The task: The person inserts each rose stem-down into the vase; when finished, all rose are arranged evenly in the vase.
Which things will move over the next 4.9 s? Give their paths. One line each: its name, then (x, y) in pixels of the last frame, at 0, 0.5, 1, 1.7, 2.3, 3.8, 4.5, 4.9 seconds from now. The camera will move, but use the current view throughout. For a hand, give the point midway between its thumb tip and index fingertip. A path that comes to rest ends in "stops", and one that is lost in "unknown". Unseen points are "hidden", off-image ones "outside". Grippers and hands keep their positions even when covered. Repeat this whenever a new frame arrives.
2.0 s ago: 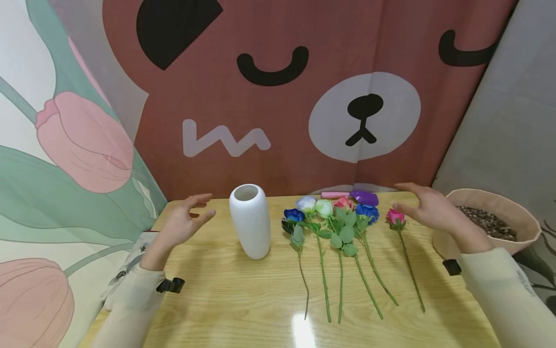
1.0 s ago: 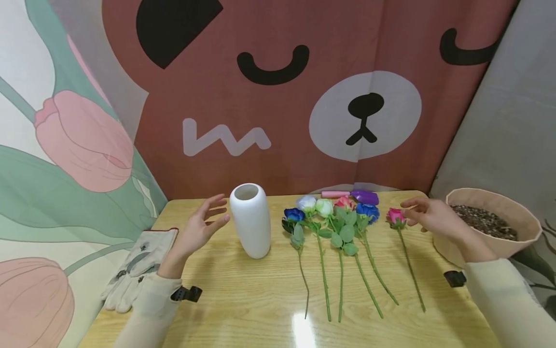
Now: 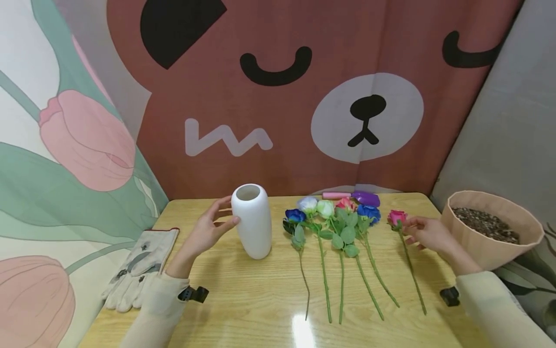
hot pink rose: (398, 222) (398, 222) (398, 222) (398, 222) (397, 223) (396, 191) (404, 175) (404, 170)
right hand: (405, 227) (408, 234) (409, 236) (410, 244) (408, 248) (396, 218) (388, 200) (383, 193)

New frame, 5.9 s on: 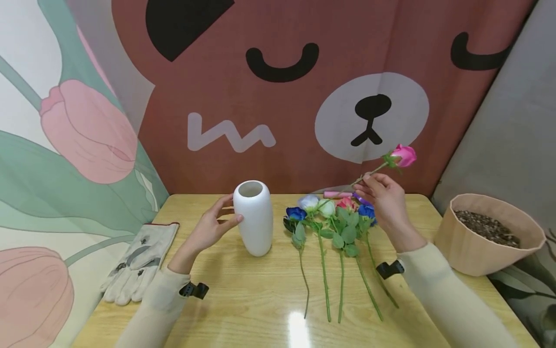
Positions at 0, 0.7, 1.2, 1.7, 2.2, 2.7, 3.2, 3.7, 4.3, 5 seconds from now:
hot pink rose: (400, 159) (388, 150) (386, 146) (381, 143) (372, 145) (352, 138) (328, 137) (316, 143) (291, 145) (283, 154)
right hand: (368, 177) (355, 166) (349, 161) (343, 158) (332, 158) (313, 158) (295, 162) (285, 169) (269, 177) (265, 186)

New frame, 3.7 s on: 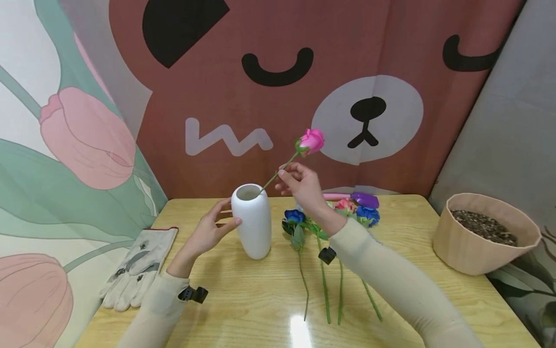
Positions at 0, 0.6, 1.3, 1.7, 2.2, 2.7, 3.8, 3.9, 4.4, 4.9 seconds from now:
hot pink rose: (309, 144) (285, 146) (278, 156) (252, 180) stops
right hand: (282, 171) (266, 179) (263, 188) (273, 191) (292, 191) (308, 194) (351, 219) (354, 221) (366, 229) (371, 237)

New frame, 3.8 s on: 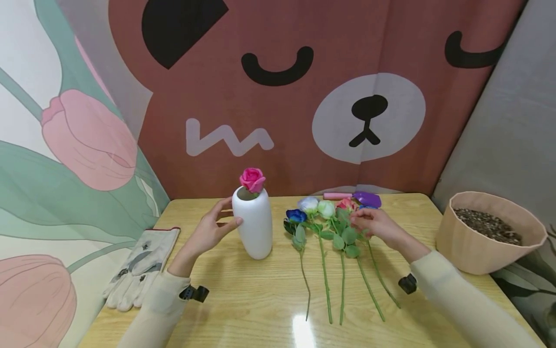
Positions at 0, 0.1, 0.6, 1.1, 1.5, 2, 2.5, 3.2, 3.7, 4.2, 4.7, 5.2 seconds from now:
blue rose with light green leaves: (367, 209) (367, 209) (367, 209) (367, 209) (367, 209) (367, 215) (370, 214) (373, 192) (366, 179) (367, 167) (371, 159) (370, 154)
right hand: (353, 219) (355, 221) (368, 229) (373, 236) (373, 243) (370, 245) (373, 240) (372, 216) (360, 205) (351, 190) (345, 179) (341, 170)

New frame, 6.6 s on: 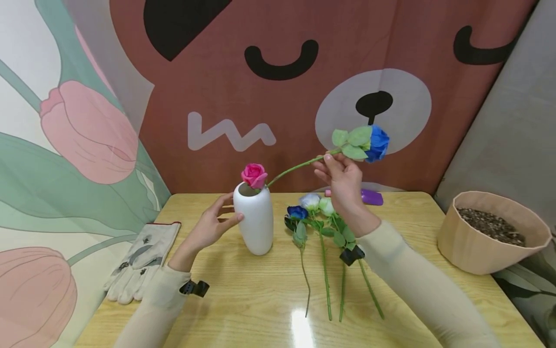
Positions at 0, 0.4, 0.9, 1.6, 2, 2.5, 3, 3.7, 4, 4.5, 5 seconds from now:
blue rose with light green leaves: (368, 143) (364, 143) (343, 139) (309, 144) (310, 145) (290, 137) (288, 142) (258, 138) (233, 148) (237, 170) (237, 170)
right hand: (329, 154) (323, 153) (304, 158) (280, 170) (280, 169) (274, 172) (268, 175) (263, 176) (261, 179) (268, 179) (284, 181)

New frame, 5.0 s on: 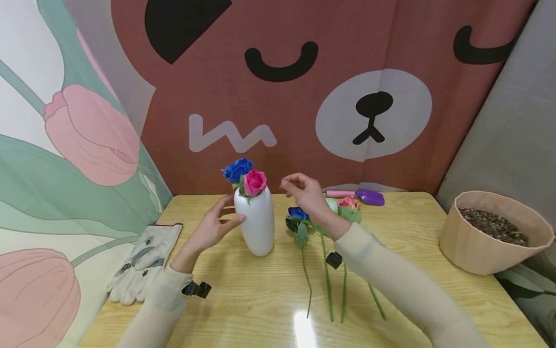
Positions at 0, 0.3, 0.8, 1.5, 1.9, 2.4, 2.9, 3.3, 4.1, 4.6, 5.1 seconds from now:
coral pink rose with leaves: (349, 206) (349, 206) (349, 206) (349, 206) (349, 206) (349, 206) (349, 206) (349, 206) (351, 206) (359, 188) (356, 161)
right hand: (284, 182) (295, 186) (315, 193) (341, 212) (351, 222) (360, 235) (361, 243) (358, 242) (361, 241) (369, 223) (359, 202)

